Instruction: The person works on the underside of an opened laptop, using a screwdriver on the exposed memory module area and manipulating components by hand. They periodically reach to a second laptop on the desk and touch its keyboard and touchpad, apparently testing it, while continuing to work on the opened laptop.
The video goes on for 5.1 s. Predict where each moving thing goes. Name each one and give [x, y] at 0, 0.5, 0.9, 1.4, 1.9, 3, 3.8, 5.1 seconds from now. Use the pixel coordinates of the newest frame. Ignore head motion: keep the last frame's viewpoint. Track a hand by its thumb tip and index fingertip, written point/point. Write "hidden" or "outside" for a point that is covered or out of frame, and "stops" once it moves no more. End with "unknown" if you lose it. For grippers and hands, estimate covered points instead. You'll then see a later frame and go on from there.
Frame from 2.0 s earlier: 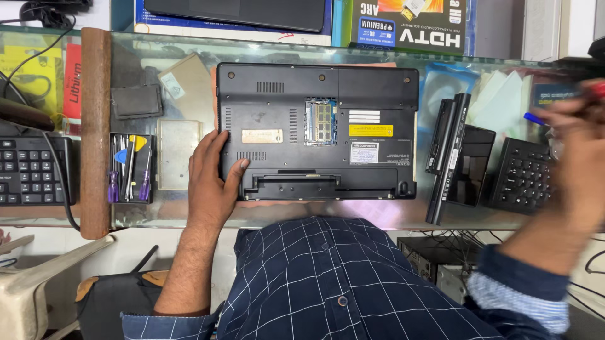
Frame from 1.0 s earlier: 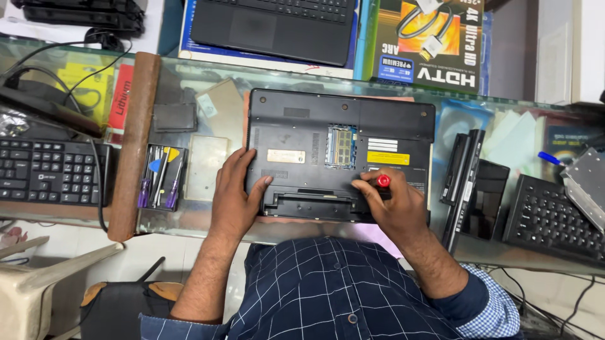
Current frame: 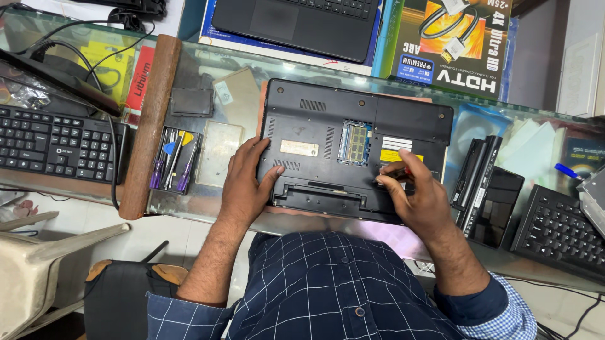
red and black screwdriver: [395, 177] [391, 183] [387, 183] [386, 182] hidden [386, 180] hidden [384, 183]
right hand: [380, 181]/[402, 153] [384, 190]/[395, 179] [390, 193]/[412, 191] [398, 195]/[395, 180] [400, 200]/[384, 180] [382, 189]/[393, 178] [390, 197]/[389, 181] [389, 190]/[387, 174]

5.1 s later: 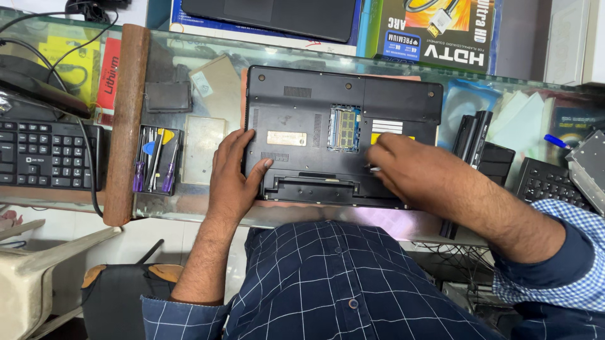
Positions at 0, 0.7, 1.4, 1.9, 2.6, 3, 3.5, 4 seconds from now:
red and black screwdriver: [376, 167] [387, 158] [383, 159] [379, 161] [375, 163] [375, 162] [382, 160] [377, 163]
right hand: [382, 174]/[378, 158] [390, 167]/[391, 153] [382, 169]/[387, 157] [380, 172]/[369, 155] [383, 169]/[379, 152] [384, 170]/[381, 152] [387, 165]/[384, 150] [388, 169]/[380, 156]

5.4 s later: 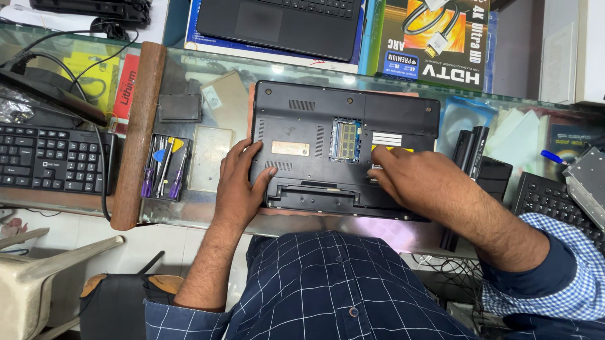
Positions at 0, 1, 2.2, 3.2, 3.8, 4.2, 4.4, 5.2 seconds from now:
red and black screwdriver: [377, 169] [380, 172] [377, 173] [386, 168] [323, 175] [342, 172] [350, 170] [379, 165]
left hand: [274, 172]/[259, 144] [275, 172]/[258, 144] [275, 171]/[259, 144] [275, 171]/[259, 143] [280, 171]/[263, 143] [276, 175]/[261, 150] [233, 174]/[226, 158] [211, 143]/[205, 131]
right hand: [377, 179]/[379, 166] [383, 181]/[381, 166] [375, 177]/[386, 163] [383, 176]/[393, 162] [323, 178]/[335, 169] [312, 176]/[324, 165] [317, 175]/[332, 163] [380, 170]/[391, 166]

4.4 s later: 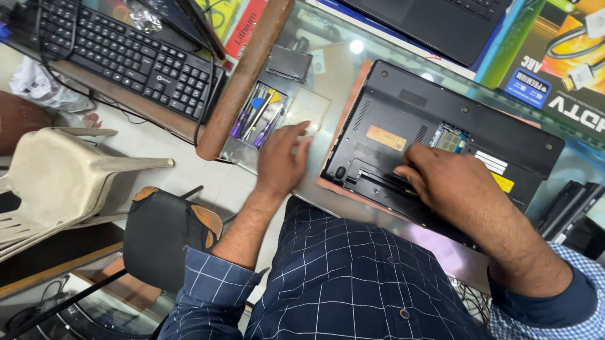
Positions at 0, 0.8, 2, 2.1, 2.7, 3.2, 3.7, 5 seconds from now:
red and black screwdriver: [428, 179] [455, 183] [453, 191] [448, 191] [444, 191] [444, 188] stops
left hand: [307, 142]/[306, 124] [298, 106]/[296, 93] [386, 37]/[395, 17] [385, 36]/[396, 19] [382, 38]/[385, 35] [381, 35]/[386, 27] [383, 34]/[386, 26] [380, 28]/[380, 26]
right hand: [398, 172]/[415, 165] [455, 188]/[469, 188] [450, 197]/[461, 200] [447, 196]/[459, 198] [440, 196]/[452, 198] [440, 195]/[451, 196] stops

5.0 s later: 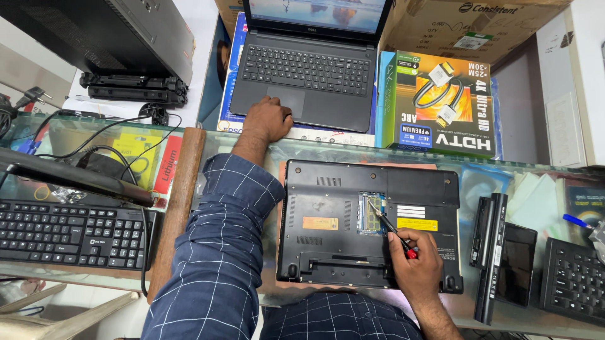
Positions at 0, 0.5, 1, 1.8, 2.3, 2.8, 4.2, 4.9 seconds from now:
left hand: [290, 116]/[290, 114] [287, 115]/[286, 114] [279, 115]/[278, 111] [283, 115]/[283, 113] [283, 114]/[284, 108] [283, 118]/[284, 106] [284, 126]/[285, 102] [280, 126]/[287, 103]

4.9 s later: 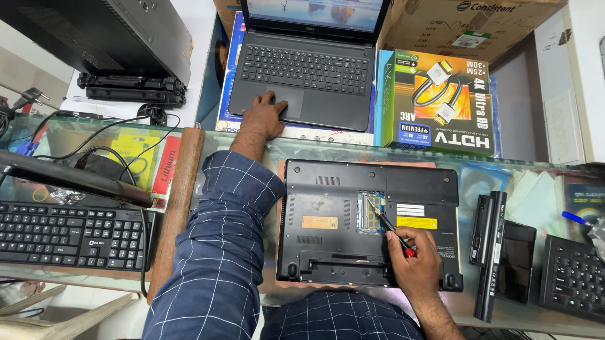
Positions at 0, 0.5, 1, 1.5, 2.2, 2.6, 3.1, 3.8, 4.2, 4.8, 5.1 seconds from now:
left hand: [279, 126]/[286, 102] [280, 124]/[285, 101] [279, 114]/[279, 101] [284, 118]/[291, 110] [284, 114]/[288, 103] [273, 111]/[269, 103] [284, 119]/[278, 106] [283, 118]/[279, 108] [284, 119]/[279, 104] [284, 118]/[281, 112] [285, 118]/[286, 112]

